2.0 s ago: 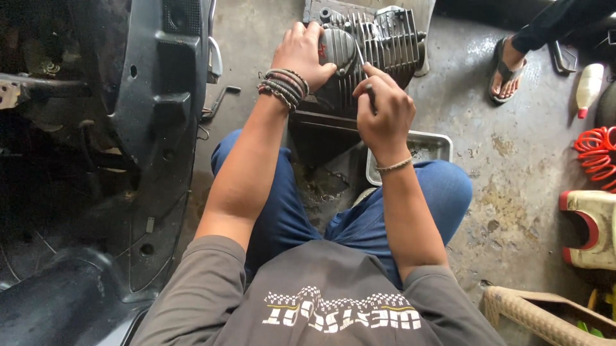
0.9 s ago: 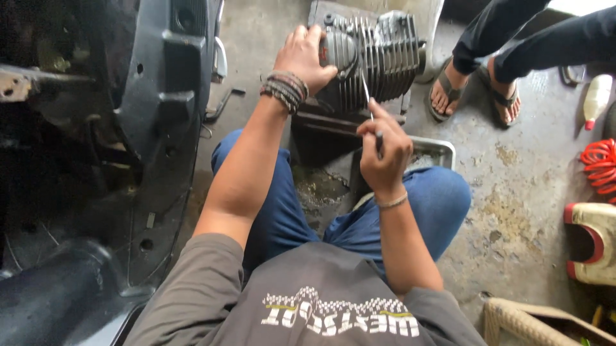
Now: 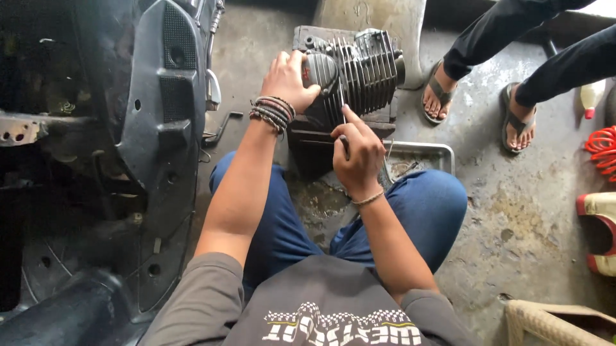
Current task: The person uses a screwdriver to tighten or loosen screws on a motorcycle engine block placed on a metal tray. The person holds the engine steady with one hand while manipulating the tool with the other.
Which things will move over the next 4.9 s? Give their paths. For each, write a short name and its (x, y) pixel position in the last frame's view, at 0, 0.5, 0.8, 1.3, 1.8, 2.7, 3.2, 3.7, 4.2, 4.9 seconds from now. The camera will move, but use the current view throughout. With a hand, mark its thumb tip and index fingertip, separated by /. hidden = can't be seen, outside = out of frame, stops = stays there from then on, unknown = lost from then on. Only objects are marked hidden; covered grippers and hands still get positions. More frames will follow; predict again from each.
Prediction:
T-handle metal screwdriver: (344, 111) (342, 106) (343, 91) (349, 81) (339, 74) (345, 100) (337, 98) (335, 106) (334, 74) (352, 132)
right hand: (343, 142)/(337, 141) (344, 135)/(337, 139) (344, 119)/(338, 122) (356, 102)/(347, 110) (345, 102)/(339, 106) (351, 136)/(346, 136) (334, 130)/(331, 132) (336, 142)/(332, 140) (330, 106)/(328, 102) (360, 158)/(354, 159)

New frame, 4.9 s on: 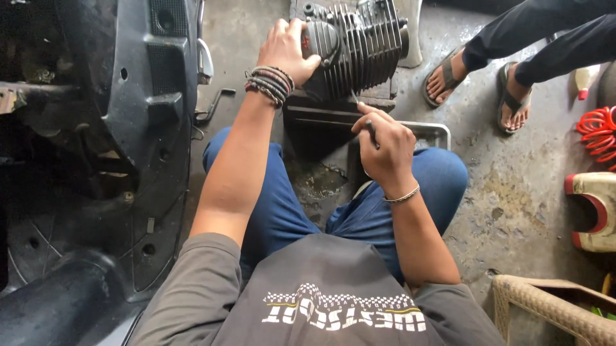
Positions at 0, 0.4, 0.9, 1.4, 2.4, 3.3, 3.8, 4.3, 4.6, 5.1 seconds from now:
T-handle metal screwdriver: (359, 105) (354, 82) (350, 70) (345, 73) (349, 59) (355, 28) (350, 20) (342, 28) (337, 29) (332, 21)
right hand: (366, 132)/(360, 133) (357, 119)/(352, 120) (357, 98)/(346, 103) (350, 102)/(343, 105) (355, 88)/(347, 93) (371, 36)/(359, 45) (373, 26)/(360, 37) (359, 40)/(347, 51) (354, 42)/(341, 53) (347, 26)/(334, 40)

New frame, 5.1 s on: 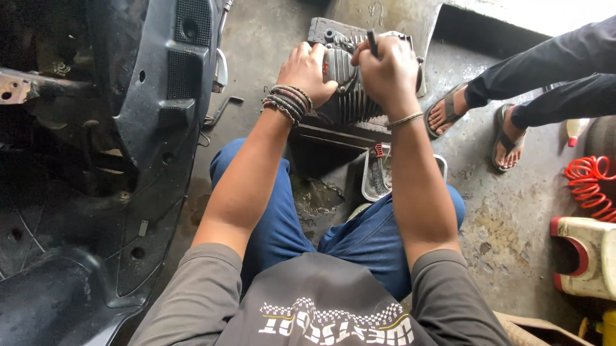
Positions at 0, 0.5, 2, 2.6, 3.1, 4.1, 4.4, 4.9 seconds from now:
T-handle metal screwdriver: (356, 49) (359, 28) (356, 24) (314, 33) (346, 53) (359, 80) (367, 97) (370, 107)
left hand: (327, 81)/(321, 55) (329, 80)/(322, 56) (329, 79)/(323, 50) (335, 75)/(325, 52) (331, 85)/(324, 56) (336, 83)/(326, 54) (337, 85)/(336, 62) (328, 91)/(329, 69)
right hand: (370, 55)/(356, 66) (359, 25)/(359, 28) (356, 28)/(348, 40) (329, 45)/(335, 54) (346, 63)/(353, 60) (363, 91)/(358, 92) (371, 126)/(360, 128) (374, 134)/(363, 136)

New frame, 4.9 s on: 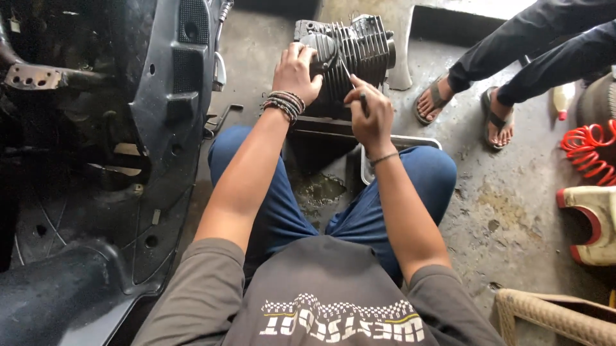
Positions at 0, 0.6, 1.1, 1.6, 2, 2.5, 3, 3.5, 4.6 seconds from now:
T-handle metal screwdriver: (350, 79) (345, 58) (343, 44) (342, 53) (344, 58) (350, 64) (343, 66) (342, 58) (344, 69)
finned motorcycle engine block: (348, 60) (353, 50) stops
left hand: (314, 75)/(312, 55) (321, 61)/(316, 47) (324, 51)/(324, 34) (324, 51)/(325, 34) (325, 51)/(326, 36) (322, 53)/(325, 36) (321, 54)/(324, 37) (317, 46)/(325, 37) (318, 49)/(325, 41)
right hand: (357, 103)/(347, 106) (346, 87)/(342, 87) (340, 77)/(342, 73) (339, 86)/(342, 80) (343, 91)/(345, 84) (353, 97)/(352, 96) (344, 100)/(345, 96) (334, 89)/(339, 91) (339, 105)/(344, 103)

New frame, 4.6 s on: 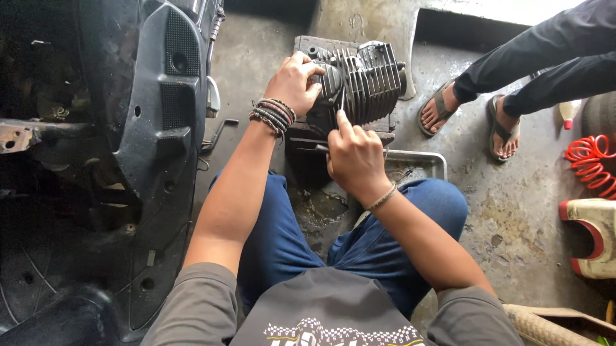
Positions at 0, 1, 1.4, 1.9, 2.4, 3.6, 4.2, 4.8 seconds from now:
T-handle metal screwdriver: (342, 110) (347, 112) (344, 97) (341, 88) (344, 110) (343, 88) (346, 88) (340, 71)
left hand: (313, 85)/(321, 75) (314, 84)/(320, 74) (313, 86)/(320, 74) (312, 85)/(320, 73) (315, 90)/(316, 72) (314, 97)/(320, 73) (305, 86)/(311, 70) (305, 82)/(303, 74)
right hand: (337, 147)/(342, 145) (347, 151)/(352, 150) (346, 133)/(349, 137) (341, 124)/(344, 123) (346, 146)/(350, 145) (352, 118)/(348, 123) (356, 110)/(346, 117) (344, 82)/(341, 89)

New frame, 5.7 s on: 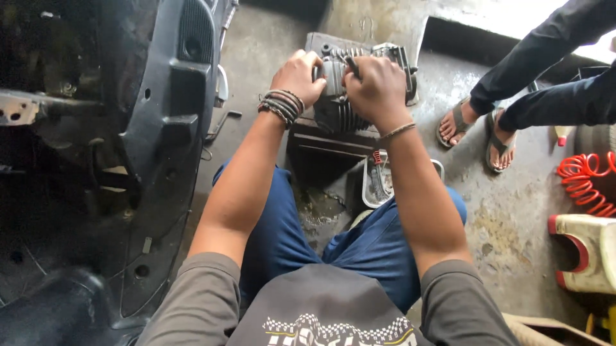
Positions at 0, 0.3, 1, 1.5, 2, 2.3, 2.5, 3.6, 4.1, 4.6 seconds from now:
T-handle metal screwdriver: (348, 63) (359, 70) (354, 69) (371, 78) (351, 88) (353, 85) (361, 73) (352, 84) (356, 97) (358, 120)
left hand: (319, 80)/(318, 70) (321, 82)/(319, 72) (320, 83)/(318, 71) (318, 79)/(318, 70) (317, 80)/(323, 68) (318, 81)/(323, 68) (318, 83)/(324, 70) (322, 83)/(327, 67) (328, 85)/(333, 71) (331, 87)/(336, 68)
right hand: (354, 73)/(352, 82) (361, 80)/(350, 89) (355, 81)/(346, 87) (384, 97)/(372, 106) (351, 115)/(349, 113) (356, 99)/(354, 96) (365, 82)/(355, 90) (352, 110)/(352, 106) (350, 130)/(354, 126) (356, 151)/(356, 153)

